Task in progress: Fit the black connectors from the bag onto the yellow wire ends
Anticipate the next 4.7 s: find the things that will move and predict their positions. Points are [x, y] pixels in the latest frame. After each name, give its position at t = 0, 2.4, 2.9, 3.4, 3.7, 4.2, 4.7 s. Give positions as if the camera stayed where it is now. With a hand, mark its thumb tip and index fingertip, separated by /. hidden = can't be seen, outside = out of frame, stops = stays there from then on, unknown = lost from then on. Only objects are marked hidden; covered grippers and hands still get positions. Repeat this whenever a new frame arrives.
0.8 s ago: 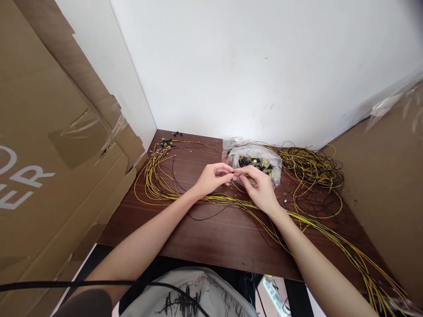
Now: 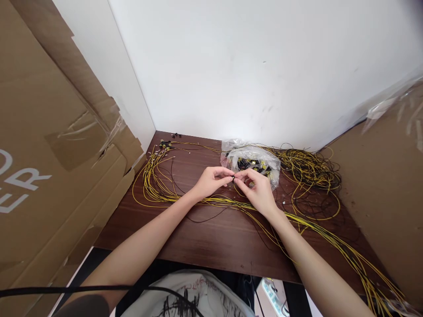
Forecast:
yellow and black wire pair: [241, 194] [258, 193] [255, 193] [257, 196] [247, 190] stops
right hand: [237, 180]/[234, 179] [254, 165]/[253, 165] [250, 168]/[250, 167] [251, 167]/[249, 166] [243, 171]/[243, 169] [250, 172]/[242, 165] [246, 173]/[242, 172]

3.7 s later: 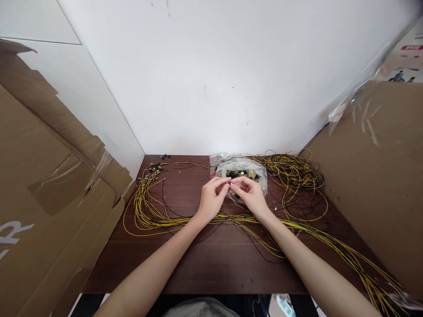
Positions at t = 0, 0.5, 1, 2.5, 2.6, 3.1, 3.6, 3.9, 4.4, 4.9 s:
left hand: [229, 184]/[233, 179] [229, 185]/[228, 181] [231, 186]/[228, 183] [233, 189]/[228, 186] [233, 189]/[229, 187] [232, 191]/[228, 188] [230, 190]/[227, 188] [229, 186]/[228, 178] [231, 186]/[230, 183] [229, 184]/[229, 183]
right hand: [231, 186]/[232, 183] [240, 185]/[231, 179] [236, 186]/[232, 185] [236, 185]/[234, 188] [236, 186]/[233, 189] [234, 186]/[232, 189] [232, 189]/[229, 192] [235, 187]/[228, 187] [244, 184]/[237, 182] [243, 184]/[239, 183]

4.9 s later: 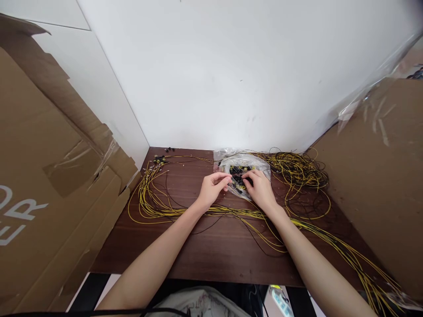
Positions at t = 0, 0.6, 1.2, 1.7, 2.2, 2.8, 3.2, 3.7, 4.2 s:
small black connector: hidden hidden hidden [241, 171] [235, 177] stops
right hand: [246, 179]/[241, 178] [237, 177]/[235, 175] [242, 175]/[240, 176] [243, 172]/[242, 170] [236, 179]/[235, 176] stops

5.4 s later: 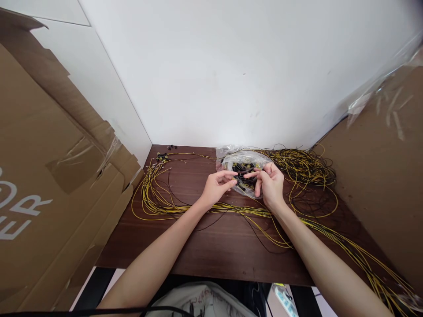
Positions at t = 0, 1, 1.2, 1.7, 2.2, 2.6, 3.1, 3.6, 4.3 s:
right hand: [258, 172]/[266, 174] [256, 172]/[252, 187] [251, 169]/[242, 176] [240, 176]/[236, 173] [240, 176]/[238, 179] stops

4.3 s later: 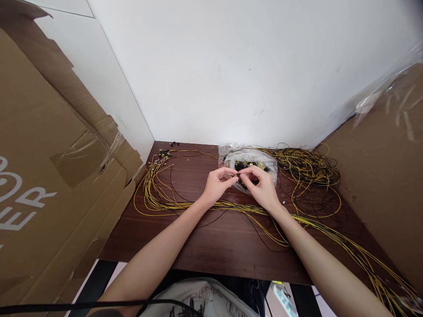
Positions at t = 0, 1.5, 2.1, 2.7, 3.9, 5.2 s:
yellow and black wire pair: [247, 193] [247, 193] [236, 182] [255, 125] [227, 147] hidden
small black connector: [239, 174] [239, 175] [223, 161] [163, 139] hidden hidden
left hand: [241, 179]/[238, 175] [241, 181]/[240, 174] [226, 164]/[225, 160] [172, 139]/[168, 136] [195, 152]/[193, 141] [199, 157]/[201, 159]
right hand: [242, 175]/[239, 175] [241, 176]/[239, 179] [239, 178]/[237, 187] [347, 109]/[325, 119] [249, 149]/[241, 146] [206, 159]/[208, 158]

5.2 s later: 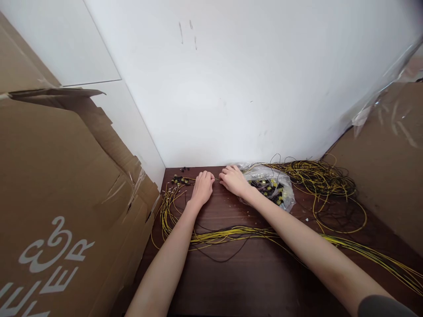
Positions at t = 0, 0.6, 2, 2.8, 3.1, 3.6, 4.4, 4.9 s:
long bundle of yellow and black wires: [254, 232] [255, 237] [266, 263] stops
thin bunch of wires with black connectors: [217, 180] [223, 179] [218, 166] [223, 157] [225, 153] [232, 144] [257, 161] [255, 157]
left hand: [213, 180]/[215, 181] [214, 179]/[217, 182] [207, 174]/[210, 179] [199, 169]/[199, 175] [194, 169]/[196, 174] [188, 170]/[192, 175] [201, 173]/[200, 181] [195, 171]/[196, 180]
right hand: [221, 181]/[222, 180] [212, 228]/[213, 219] [226, 163]/[227, 167] [244, 149]/[256, 152] [249, 147]/[263, 147] [274, 124]/[290, 128] [336, 127]/[335, 138] [319, 148]/[320, 144]

